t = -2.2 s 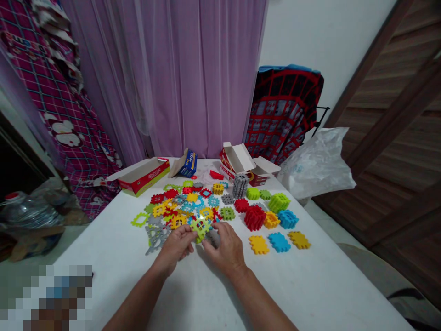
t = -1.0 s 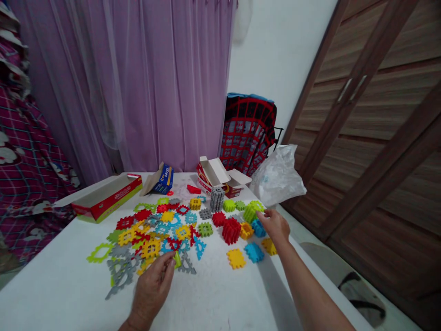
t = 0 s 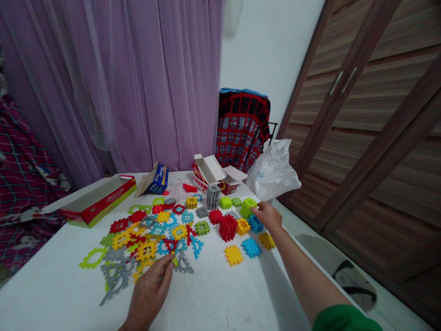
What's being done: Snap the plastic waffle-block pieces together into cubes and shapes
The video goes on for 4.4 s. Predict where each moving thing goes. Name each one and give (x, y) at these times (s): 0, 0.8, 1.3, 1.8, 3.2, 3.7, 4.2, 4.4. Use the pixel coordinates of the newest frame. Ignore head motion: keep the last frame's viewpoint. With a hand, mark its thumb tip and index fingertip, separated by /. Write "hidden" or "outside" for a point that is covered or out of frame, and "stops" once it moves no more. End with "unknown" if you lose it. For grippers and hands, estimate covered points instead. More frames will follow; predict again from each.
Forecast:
lime green open-frame waffle piece: (93, 258) (93, 258) (93, 258) (95, 258) (160, 268) (172, 259) (185, 266) (184, 264)
left hand: (171, 266)/(173, 258) (168, 265)/(174, 258) (154, 259)/(160, 252) (83, 262)/(83, 263) (169, 264)/(169, 267) (166, 253)/(173, 247) (154, 272)/(164, 264) (149, 269)/(156, 257)
right hand: (253, 208)/(256, 206) (198, 253)/(194, 257) (195, 254)/(195, 256) (194, 255)/(193, 260) (195, 259)/(193, 247) (201, 255)/(195, 248) (189, 274)/(185, 256) (189, 276)/(184, 268)

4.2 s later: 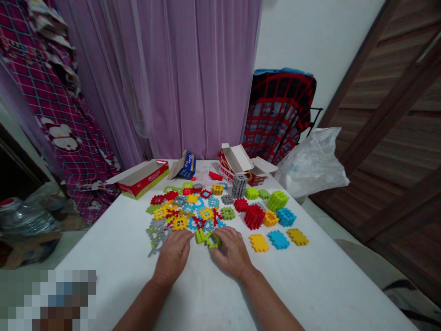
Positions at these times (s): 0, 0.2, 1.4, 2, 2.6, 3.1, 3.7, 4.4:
lime green open-frame waffle piece: (212, 241) (212, 240) (213, 246) (213, 244) (211, 241) (223, 229) (283, 193) (280, 195)
left hand: (186, 241)/(194, 237) (182, 238)/(188, 230) (188, 240)/(192, 237) (168, 220)/(166, 209) (201, 239)/(202, 236) (199, 238)/(200, 233) (193, 239)/(192, 232) (195, 241)/(193, 233)
right hand: (216, 249)/(212, 234) (215, 250)/(211, 243) (223, 246)/(223, 244) (219, 253)/(220, 244) (218, 248)/(219, 237) (227, 239)/(232, 229) (282, 195)/(290, 191) (280, 198)/(287, 193)

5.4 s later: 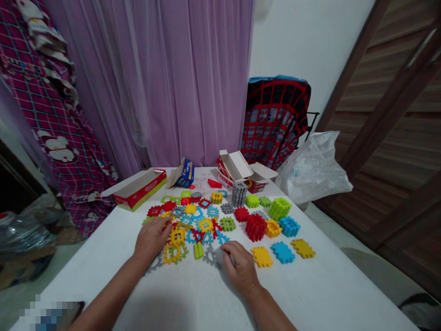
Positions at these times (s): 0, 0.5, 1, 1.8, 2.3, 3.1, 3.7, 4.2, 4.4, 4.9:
lime green cut-out waffle piece: (170, 200) (170, 200) (165, 193) (213, 251) (214, 257) (207, 255) (214, 248) (228, 223) stops
left hand: (169, 224)/(172, 220) (160, 200)/(161, 198) (164, 194)/(161, 195) (202, 254)/(210, 252) (207, 254)/(206, 252) (202, 251)/(201, 253) (195, 247)/(199, 249) stops
right hand: (228, 252)/(220, 251) (229, 248)/(223, 249) (229, 248)/(222, 248) (222, 248)/(220, 243) (219, 252)/(219, 246) (213, 269)/(216, 251) (218, 257)/(225, 244) (226, 230)/(234, 226) stops

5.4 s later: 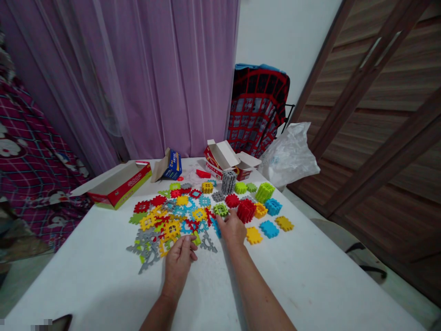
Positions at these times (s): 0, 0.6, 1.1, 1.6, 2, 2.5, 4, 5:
solid lime green waffle piece: (136, 218) (136, 218) (136, 218) (136, 220) (141, 217) (129, 213) (197, 234) (230, 225)
left hand: (191, 236)/(195, 240) (190, 235)/(194, 240) (182, 235)/(187, 241) (135, 225)/(139, 218) (144, 220)/(140, 220) (123, 214)/(125, 214) (193, 235)/(186, 234) (183, 235)/(180, 232)
right hand: (219, 216)/(227, 213) (219, 216)/(229, 211) (224, 220)/(225, 215) (221, 222)/(219, 222) (221, 222)/(218, 222) (221, 221)/(217, 222) (201, 244)/(201, 229) (231, 231)/(233, 226)

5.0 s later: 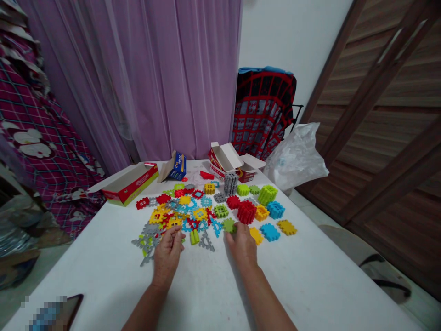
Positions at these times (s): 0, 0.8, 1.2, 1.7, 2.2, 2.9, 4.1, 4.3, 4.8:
left hand: (181, 232)/(180, 229) (182, 232)/(181, 230) (183, 232)/(182, 230) (183, 232)/(182, 229) (184, 232)/(182, 230) (183, 233)/(182, 230) (153, 229)/(154, 224) (142, 229)/(144, 225) (141, 229)/(143, 226)
right hand: (230, 232)/(233, 227) (261, 234)/(259, 228) (249, 239)/(251, 231) (252, 238)/(252, 228) (258, 247)/(259, 240) (253, 245)/(258, 238) (240, 232)/(238, 231) (207, 215)/(204, 212) (184, 206)/(184, 201)

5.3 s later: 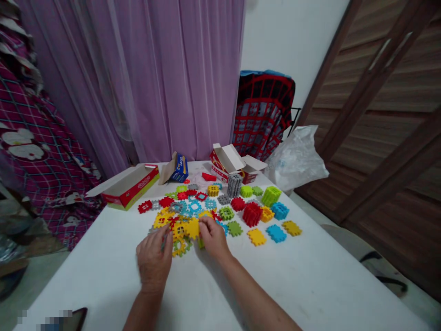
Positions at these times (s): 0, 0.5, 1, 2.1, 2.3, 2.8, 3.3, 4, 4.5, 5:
solid yellow waffle piece: (194, 227) (211, 239) (221, 241) (256, 233) (257, 233) (258, 237) stops
yellow window waffle piece: (179, 230) (179, 230) (179, 230) (179, 230) (179, 230) (179, 230) (178, 231) (182, 224) (192, 252) (190, 246)
left hand: (172, 234)/(171, 229) (203, 238)/(203, 241) (201, 239)/(200, 243) (186, 253)/(185, 248) (186, 253)/(185, 249) (156, 245)/(159, 243) (156, 245)/(160, 242) (164, 245)/(164, 242) (189, 251)/(187, 253) (187, 249)/(182, 254)
right hand: (201, 222)/(197, 222) (219, 243)/(219, 232) (228, 250)/(231, 240) (260, 242)/(264, 240) (261, 242)/(264, 241) (218, 237)/(213, 232) (189, 230)/(185, 233) (189, 228)/(187, 228) (202, 244)/(197, 240) (195, 261)/(197, 238)

